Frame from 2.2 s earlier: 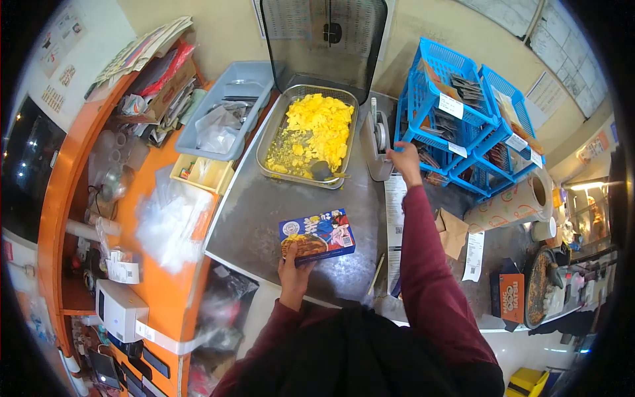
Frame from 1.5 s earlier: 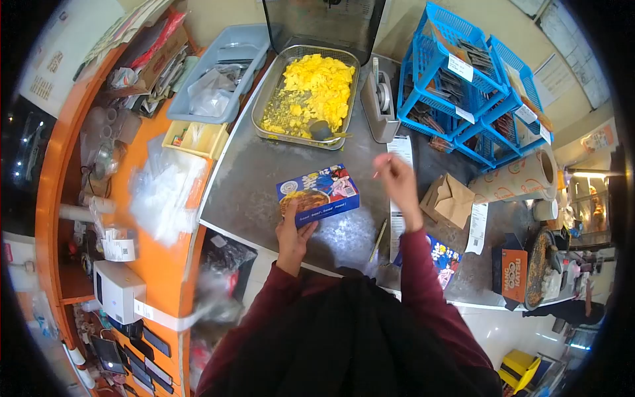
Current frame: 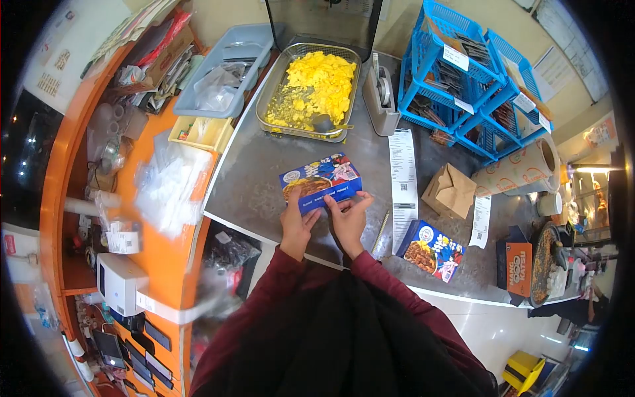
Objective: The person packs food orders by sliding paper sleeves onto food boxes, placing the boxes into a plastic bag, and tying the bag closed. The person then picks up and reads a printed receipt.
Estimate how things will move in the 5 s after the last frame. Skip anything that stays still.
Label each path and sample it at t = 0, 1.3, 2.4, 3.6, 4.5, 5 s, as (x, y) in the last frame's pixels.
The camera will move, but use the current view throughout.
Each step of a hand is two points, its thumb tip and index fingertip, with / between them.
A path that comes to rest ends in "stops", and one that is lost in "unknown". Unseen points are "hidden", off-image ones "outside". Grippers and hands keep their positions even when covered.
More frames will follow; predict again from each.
blue printed food box: (320, 183) (432, 248) (438, 247) stops
small clear plastic bag: hidden hidden hidden (106, 175) (189, 152) (247, 181)
left hand: (296, 187)/(303, 193) (403, 252)/(398, 237) (208, 235)/(207, 235) (143, 181)/(137, 181) (177, 171)/(197, 157) (218, 184)/(240, 172)
right hand: (329, 201)/(357, 193) (457, 267)/(461, 257) (342, 249)/(338, 245) (133, 172)/(136, 172) (287, 148)/(287, 148) (343, 181)/(341, 179)

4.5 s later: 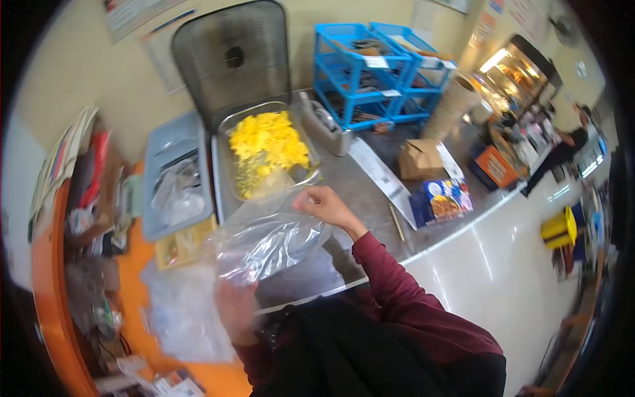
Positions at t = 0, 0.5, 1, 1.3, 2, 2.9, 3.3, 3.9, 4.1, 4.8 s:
small clear plastic bag: (270, 238) (326, 234) (327, 239) (300, 261) (133, 342) (133, 342) (133, 342) hidden hidden hidden
large clear plastic carrier bag: hidden hidden hidden hidden hidden (213, 322) (189, 321) (262, 276) (284, 257) (323, 243)
left hand: (218, 284)/(225, 261) (261, 273)/(263, 253) (226, 252)/(274, 227) (273, 276)/(257, 255) (186, 359)/(184, 375) (209, 318)/(204, 314) (206, 314)/(196, 313) (238, 283)/(246, 263) (218, 299)/(234, 274) (279, 275)/(291, 274)
right hand: (299, 204)/(297, 205) (354, 202)/(349, 202) (367, 214)/(364, 212) (349, 225)/(346, 220) (218, 306)/(213, 302) (208, 308)/(206, 306) (183, 317)/(184, 316) (274, 182)/(271, 197) (335, 181)/(332, 190) (311, 271)/(311, 268)

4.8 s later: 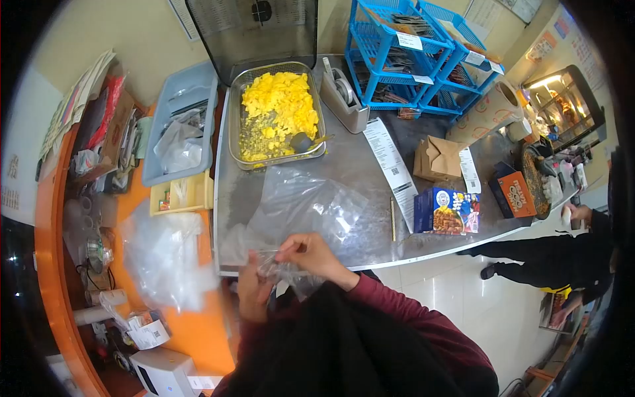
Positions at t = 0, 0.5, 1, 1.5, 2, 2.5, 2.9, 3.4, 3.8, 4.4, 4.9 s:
blue printed food box: (452, 210) (452, 210) (452, 210) (452, 210) (452, 210) (452, 210) (452, 210) (452, 210) (455, 220) (317, 210) (340, 202)
large clear plastic carrier bag: (298, 228) (316, 235) (329, 229) (307, 228) (301, 222) (316, 222) (318, 219) (324, 215) stops
left hand: (249, 248)/(262, 250) (246, 248)/(238, 240) (272, 253)/(275, 230) (249, 269)/(237, 262) (281, 224)/(275, 218) (299, 230)/(305, 206) (286, 231)/(289, 204) (438, 212)/(428, 204) (440, 225)/(427, 205) (292, 221)/(279, 207) (267, 219)/(242, 191)
right hand: (281, 252)/(281, 249) (380, 201)/(374, 195) (318, 184)/(324, 161) (298, 209)/(310, 182) (321, 252)/(318, 210) (338, 231)/(336, 205) (341, 242)/(340, 197) (489, 210)/(477, 206) (476, 228)/(472, 224) (345, 219)/(347, 207) (367, 216)/(383, 173)

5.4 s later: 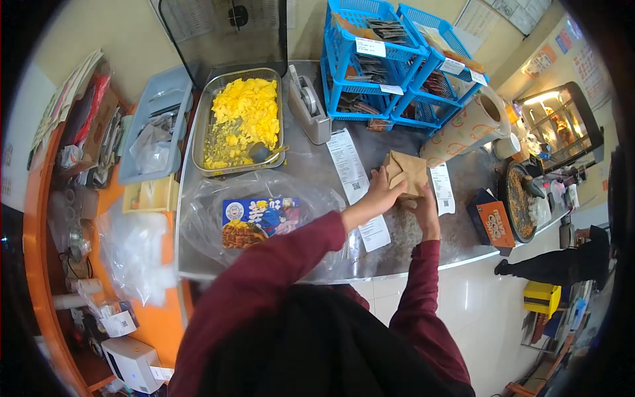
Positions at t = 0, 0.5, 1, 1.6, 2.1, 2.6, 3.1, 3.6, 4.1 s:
large clear plastic carrier bag: (253, 220) (253, 220) (253, 220) (253, 220) (262, 228) (254, 224) (252, 225) (254, 206) (278, 239)
brown paper takeaway box: (408, 173) (394, 174) (222, 226) (285, 224) (284, 221) (284, 221) (284, 221) (278, 227) (279, 225)
brown paper takeaway box: (406, 195) hidden hidden (226, 230) (226, 230) (226, 230) (226, 230) (205, 250) hidden
left hand: (403, 181)/(379, 164) (377, 190)/(373, 168) (198, 236)/(213, 227) (195, 232)/(202, 225) (189, 232)/(190, 219) (163, 261)/(158, 248) (118, 261)/(128, 250) (84, 232)/(84, 189) (79, 268)/(70, 239)
right hand: (424, 184)/(417, 179) (403, 209)/(402, 184) (230, 262)/(261, 202) (281, 255)/(312, 198) (277, 258)/(290, 198) (246, 258)/(225, 239) (255, 265)/(227, 240) (299, 198)/(331, 162) (136, 144)/(135, 136)

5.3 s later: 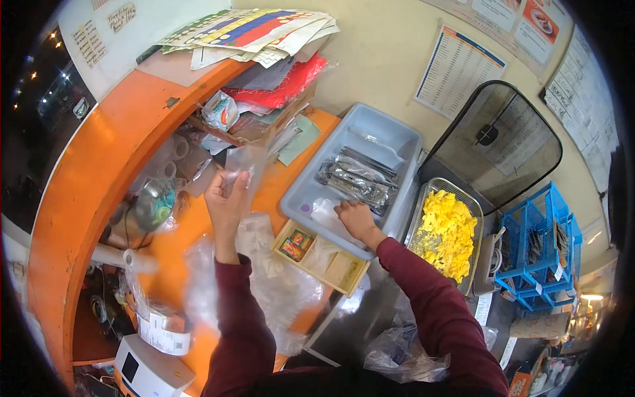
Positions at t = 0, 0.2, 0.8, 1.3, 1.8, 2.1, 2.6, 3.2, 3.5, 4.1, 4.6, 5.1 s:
large clear plastic carrier bag: (407, 355) (407, 355) (407, 355) (407, 355) (407, 355) (418, 347) (414, 326) (433, 340) (428, 348) (339, 378) (372, 371) (352, 361)
brown paper takeaway box: hidden hidden hidden hidden (431, 359) (431, 359) (431, 359) (431, 359) (440, 369) hidden hidden hidden
crumpled clear plastic wrapper: (241, 171) (243, 180) (325, 209) (328, 208) (443, 303) (533, 326) (501, 312) hidden hidden hidden hidden hidden
left hand: (245, 174)/(241, 178) (248, 185)/(245, 189) (278, 191)/(271, 176) (305, 194)/(303, 192) (449, 297)/(453, 272) outside (481, 381)/(500, 358) (485, 393)/(481, 390) outside (485, 378)/(488, 346) (458, 387)/(469, 362) (450, 386)/(467, 364)
right hand: (339, 217)/(339, 213) (340, 234)/(339, 231) (349, 208)/(346, 187) (347, 202)/(349, 195) (448, 288)/(452, 261) (538, 348)/(550, 334) (434, 306)/(430, 297) (529, 346)/(545, 332) unknown

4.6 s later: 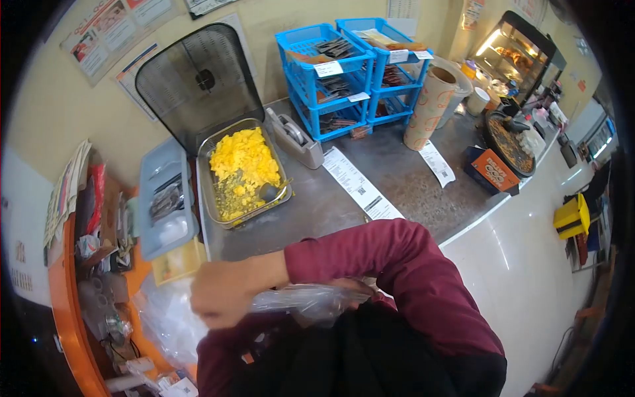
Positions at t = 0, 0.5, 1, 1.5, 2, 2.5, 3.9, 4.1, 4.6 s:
large clear plastic carrier bag: (308, 300) (309, 303) (282, 279) (293, 273) (317, 279) (330, 301) (330, 264) (315, 262) (302, 263)
brown paper takeaway box: hidden hidden (291, 261) (308, 259) hidden hidden (326, 251) (314, 254) (307, 246)
brown paper takeaway box: hidden hidden hidden (246, 287) (257, 284) hidden (270, 277) (271, 283) (273, 297)
thin white zip tie: hidden hidden hidden hidden hidden hidden (206, 248) (268, 270) (274, 276)
left hand: (310, 260)/(294, 230) (306, 266)/(295, 234) (255, 240)/(253, 212) (273, 267)/(270, 247) (279, 274)/(274, 260) (267, 291)/(254, 268) (275, 283)/(265, 278) (272, 274)/(259, 277) (255, 284)/(256, 273)
right hand: (210, 317)/(218, 307) (275, 275)/(271, 279) (311, 306)/(303, 271) (291, 330)/(284, 323) (189, 263)/(186, 262) (191, 264)/(190, 264) (212, 242)/(211, 236) (278, 268)/(275, 263) (269, 278)/(273, 274)

